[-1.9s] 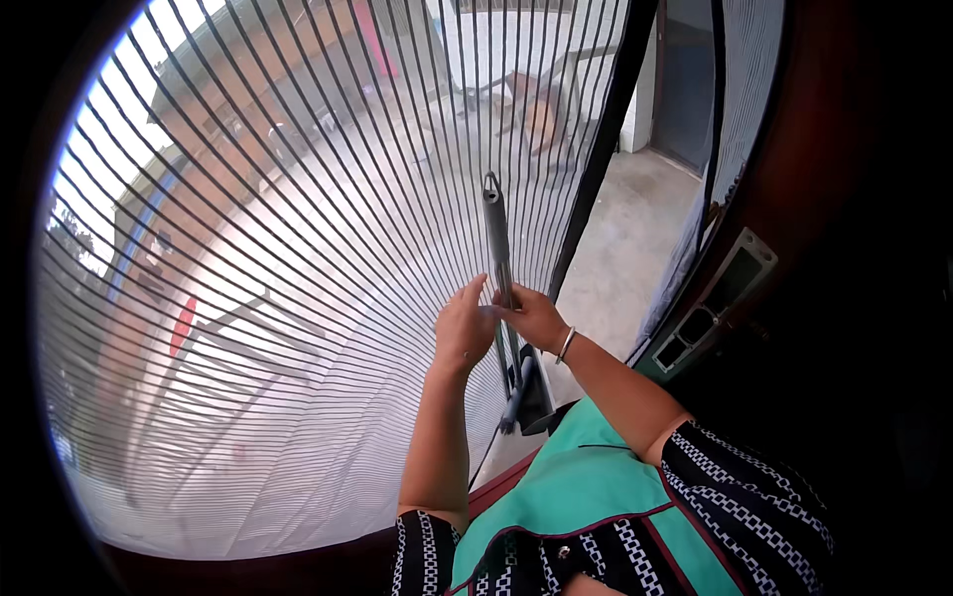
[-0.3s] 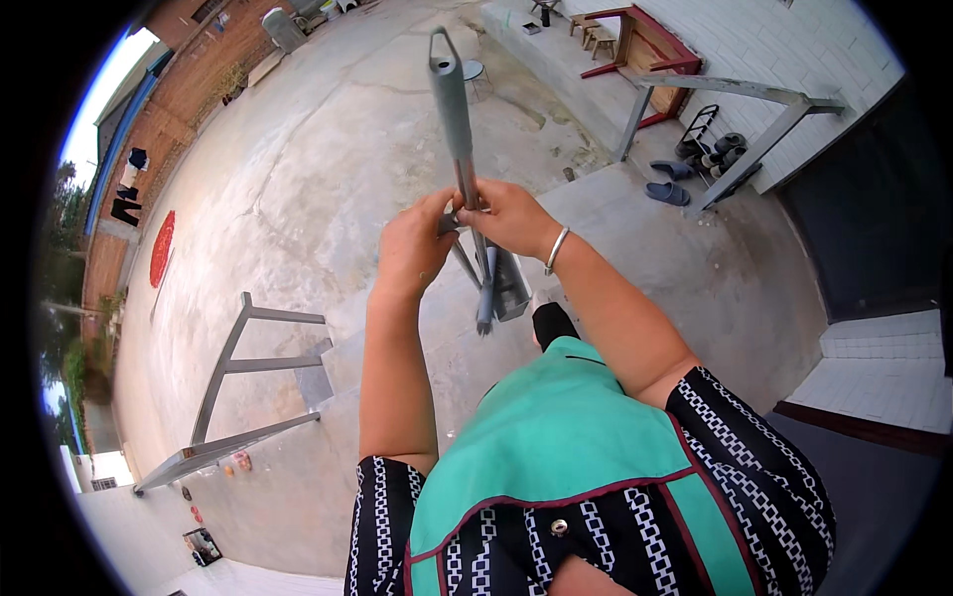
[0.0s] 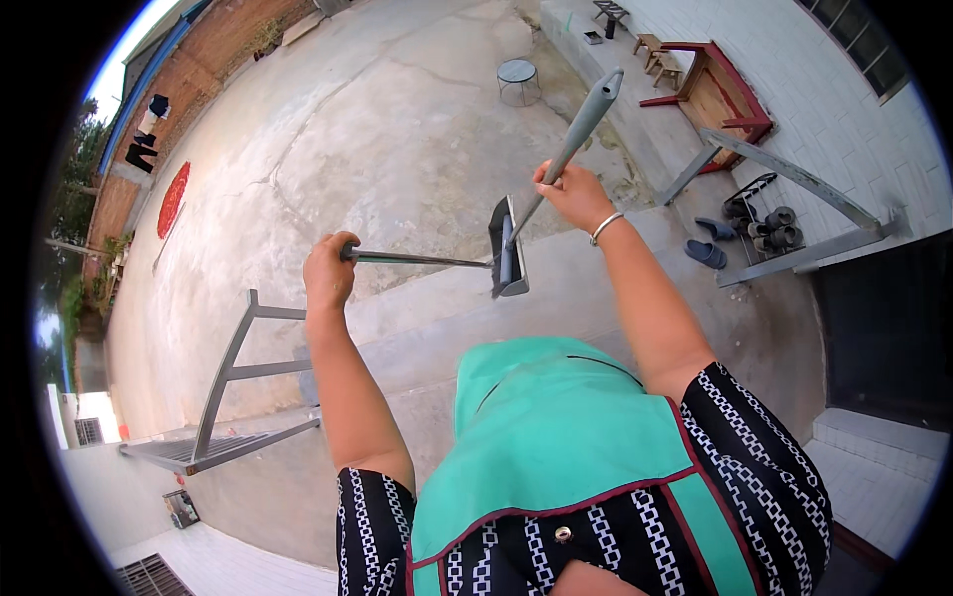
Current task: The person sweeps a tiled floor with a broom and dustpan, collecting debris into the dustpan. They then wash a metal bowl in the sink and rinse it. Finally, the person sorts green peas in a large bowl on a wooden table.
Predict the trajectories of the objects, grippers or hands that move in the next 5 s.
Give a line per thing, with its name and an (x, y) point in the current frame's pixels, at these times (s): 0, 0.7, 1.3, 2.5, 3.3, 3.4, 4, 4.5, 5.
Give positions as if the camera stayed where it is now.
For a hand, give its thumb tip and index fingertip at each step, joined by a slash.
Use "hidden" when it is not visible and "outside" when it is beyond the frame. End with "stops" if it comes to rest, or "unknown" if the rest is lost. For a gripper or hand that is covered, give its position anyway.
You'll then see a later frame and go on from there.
grey long-handled broom: (542, 191) (423, 64) (384, 8) outside outside outside outside outside outside
grey long-handled dustpan: (500, 256) (419, 86) (401, 44) outside outside outside outside outside outside
left hand: (352, 257)/(357, 241) (397, 30)/(401, 17) (389, 24)/(391, 21) outside outside outside outside outside outside
right hand: (536, 188)/(536, 181) (408, 70)/(406, 67) (382, 18)/(382, 15) outside outside outside outside outside outside

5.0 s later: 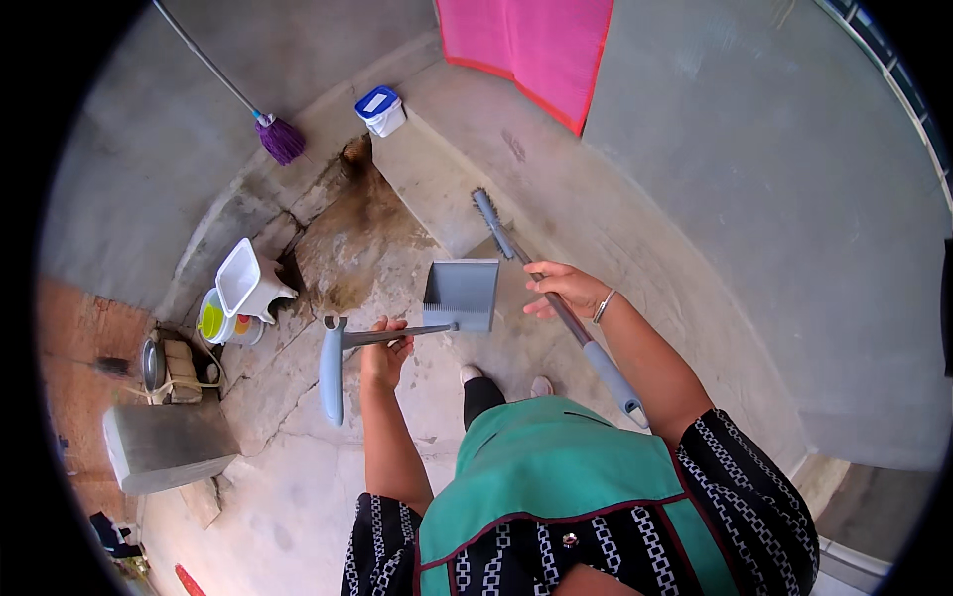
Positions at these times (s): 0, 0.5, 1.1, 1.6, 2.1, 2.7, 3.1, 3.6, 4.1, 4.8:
grey long-handled broom: (545, 289) (471, 269) (491, 325) (441, 321) (425, 308) (525, 268) (553, 247) (482, 216) (486, 153) (480, 139)
grey long-handled dustpan: (460, 297) (397, 288) (420, 315) (418, 305) (398, 283) (431, 266) (462, 239) (448, 206) (449, 164) (458, 148)
left hand: (386, 322)/(399, 323) (367, 289)/(372, 295) (384, 309)/(385, 319) (390, 301)/(391, 307) (373, 287)/(375, 295) (378, 268)/(383, 275) (406, 244)/(411, 251) (406, 215)/(410, 221) (406, 168)/(412, 176) (419, 165)/(427, 167)
right hand: (537, 284)/(528, 270) (464, 262)/(463, 260) (484, 317)/(485, 317) (440, 316)/(440, 317) (427, 306)/(426, 308) (524, 264)/(526, 263) (551, 245)/(550, 245) (485, 215)/(483, 217) (485, 147)/(479, 150) (476, 136)/(476, 137)

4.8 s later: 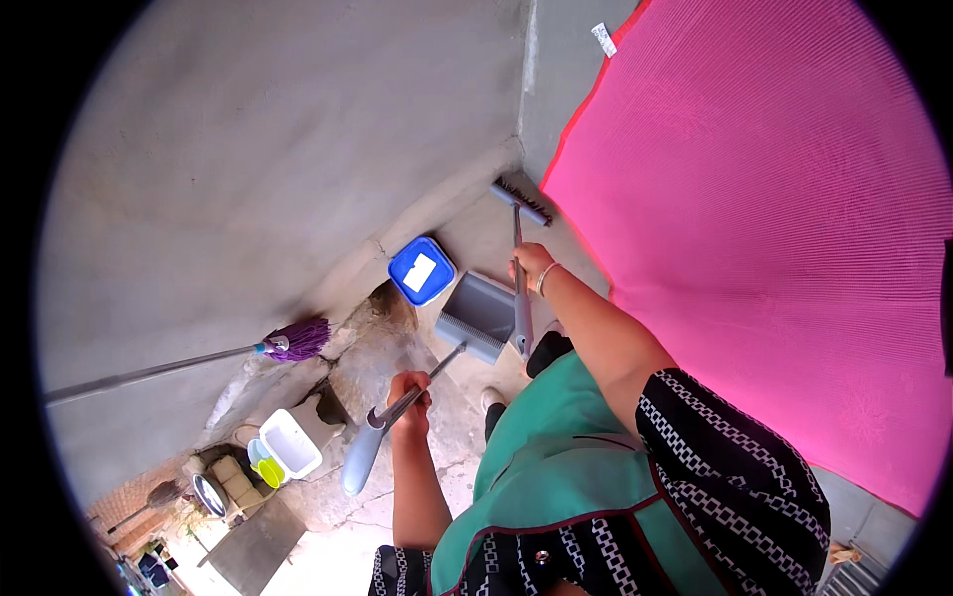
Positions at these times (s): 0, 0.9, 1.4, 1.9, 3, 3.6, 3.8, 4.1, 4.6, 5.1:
grey long-handled broom: (518, 261) (572, 169) (733, 178) (823, 252) (813, 202) (809, 149) (810, 136) (802, 119) (795, 116) (808, 156)
grey long-handled dustpan: (478, 316) (518, 254) (630, 218) (727, 207) (753, 181) (749, 137) (753, 133) (749, 126) stops
pink mesh door curtain: (759, 238) (920, 170) hidden (912, 317) hidden hidden hidden hidden hidden hidden
left hand: (402, 371)/(417, 381) (433, 257)/(447, 286) (654, 124)/(655, 142) (781, 159)/(783, 170) (779, 147)/(778, 150) (764, 115)/(763, 117) (764, 109)/(764, 111) (784, 124)/(784, 129) (792, 124)/(792, 126) (806, 172)/(801, 170)
right hand: (511, 250)/(511, 253) (579, 140)/(575, 138) (755, 174)/(753, 170) (830, 254)/(830, 253) (815, 203)/(816, 205) (810, 151)/(809, 151) (811, 137)/(810, 137) (803, 122)/(802, 122) (802, 126)/(802, 126) (818, 162)/(816, 161)

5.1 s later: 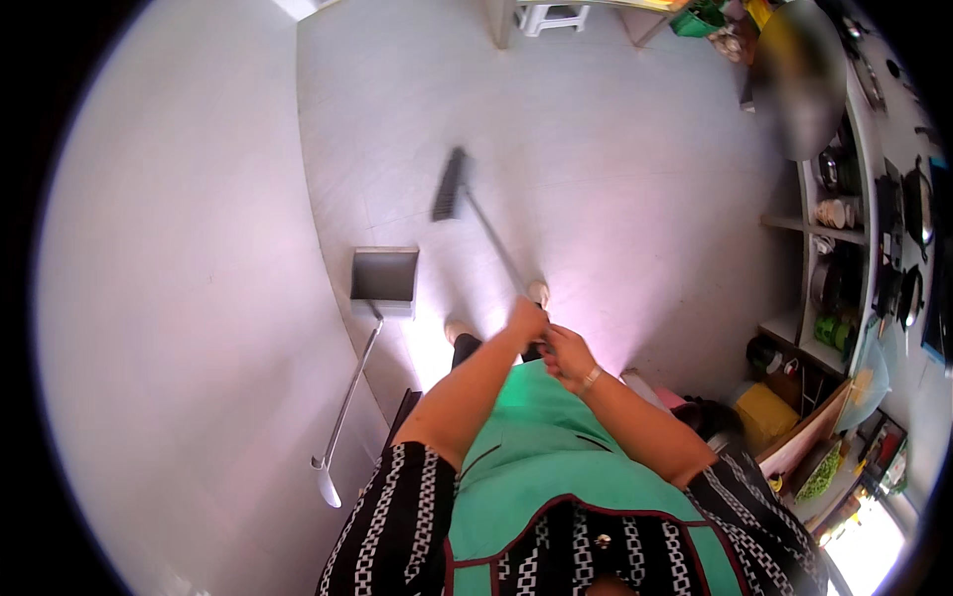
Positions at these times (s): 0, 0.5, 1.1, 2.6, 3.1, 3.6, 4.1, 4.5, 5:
grey long-handled broom: (502, 253) (580, 170) (632, 77) (791, 7) (828, 41) (817, 19) (828, 40) (883, 124) (880, 153)
left hand: (541, 318)/(530, 312) (600, 252)/(584, 234) (644, 166)/(621, 165) (784, 34)/(773, 28) (833, 56)/(816, 49) (818, 33)/(800, 26) (818, 47)/(807, 39) (871, 117)/(860, 109) (877, 142)/(862, 134)
right hand: (546, 330)/(537, 330) (636, 257)/(618, 252) (679, 127)/(660, 125) (817, 34)/(804, 32) (858, 46)/(844, 46) (847, 26)/(837, 22) (841, 46)/(834, 43) (896, 116)/(888, 114) (902, 137)/(889, 134)

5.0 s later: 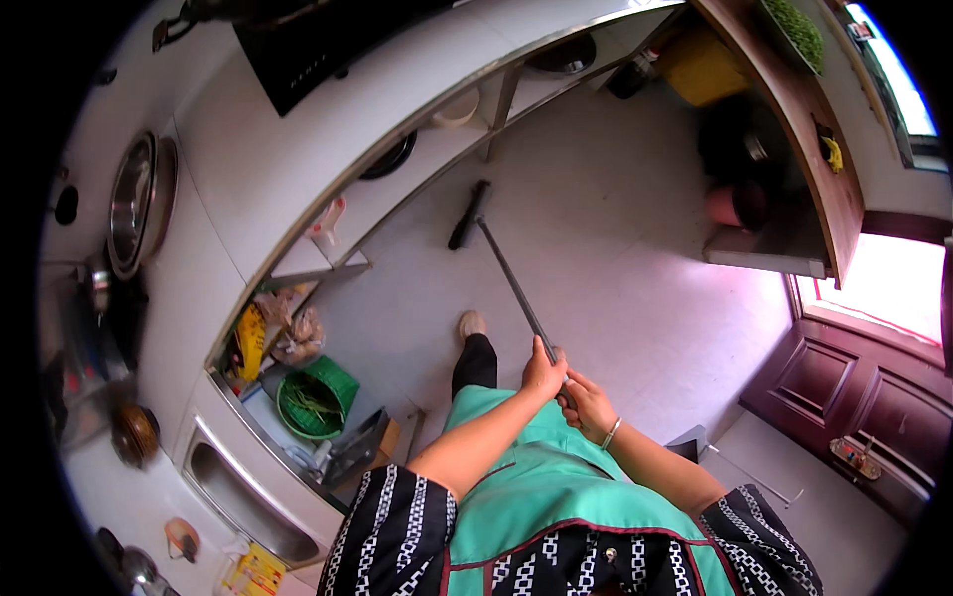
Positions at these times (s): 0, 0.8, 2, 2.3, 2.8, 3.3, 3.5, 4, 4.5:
grey long-handled broom: (518, 291) (567, 318) (613, 220) (596, 159) (634, 197) (576, 123) (592, 128) (667, 156) (664, 131)
left hand: (558, 352)/(527, 330) (577, 400)/(557, 370) (623, 289)/(602, 262) (612, 224)/(589, 199) (648, 280)/(624, 252) (579, 143)/(562, 125) (596, 163)/(584, 143) (658, 225)/(649, 194) (659, 188)/(642, 166)
right hand: (564, 379)/(554, 367) (584, 427)/(579, 409) (643, 300)/(633, 292) (634, 232)/(621, 226) (666, 283)/(654, 280) (598, 146)/(588, 144) (609, 172)/(601, 170) (682, 227)/(671, 225) (681, 191)/(668, 190)

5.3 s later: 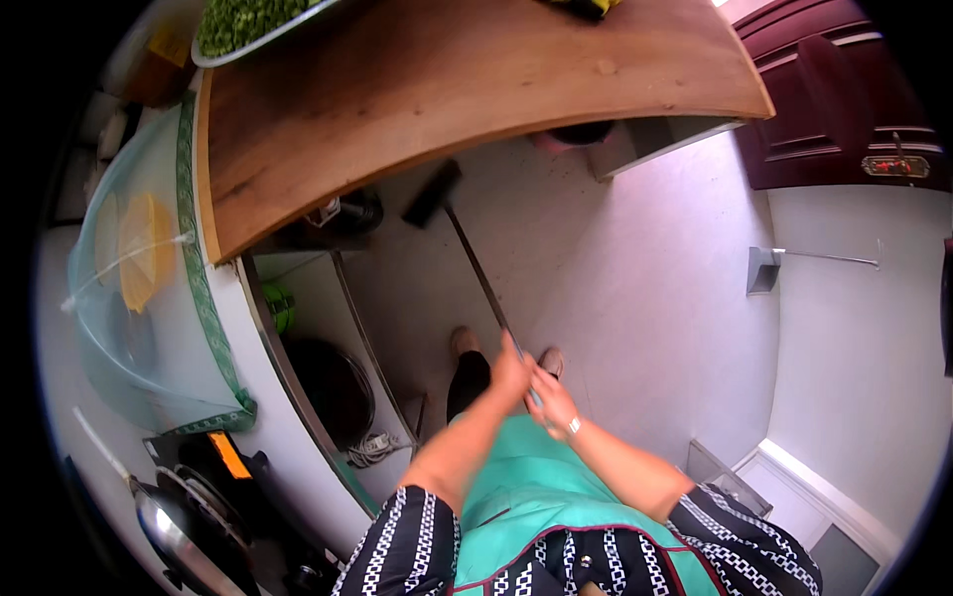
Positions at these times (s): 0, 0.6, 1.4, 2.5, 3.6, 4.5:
grey long-handled broom: (484, 283) (525, 255) (596, 261) (608, 268) (615, 311) (574, 342)
left hand: (525, 355)/(501, 331) (544, 329)/(527, 300) (594, 323)/(584, 300) (602, 340)/(587, 311) (609, 381)/(600, 357) (590, 400)/(573, 387)
right hand: (533, 375)/(527, 364) (551, 350)/(542, 340) (602, 343)/(591, 332) (614, 364)/(603, 350) (617, 402)/(609, 392) (605, 430)/(597, 413)

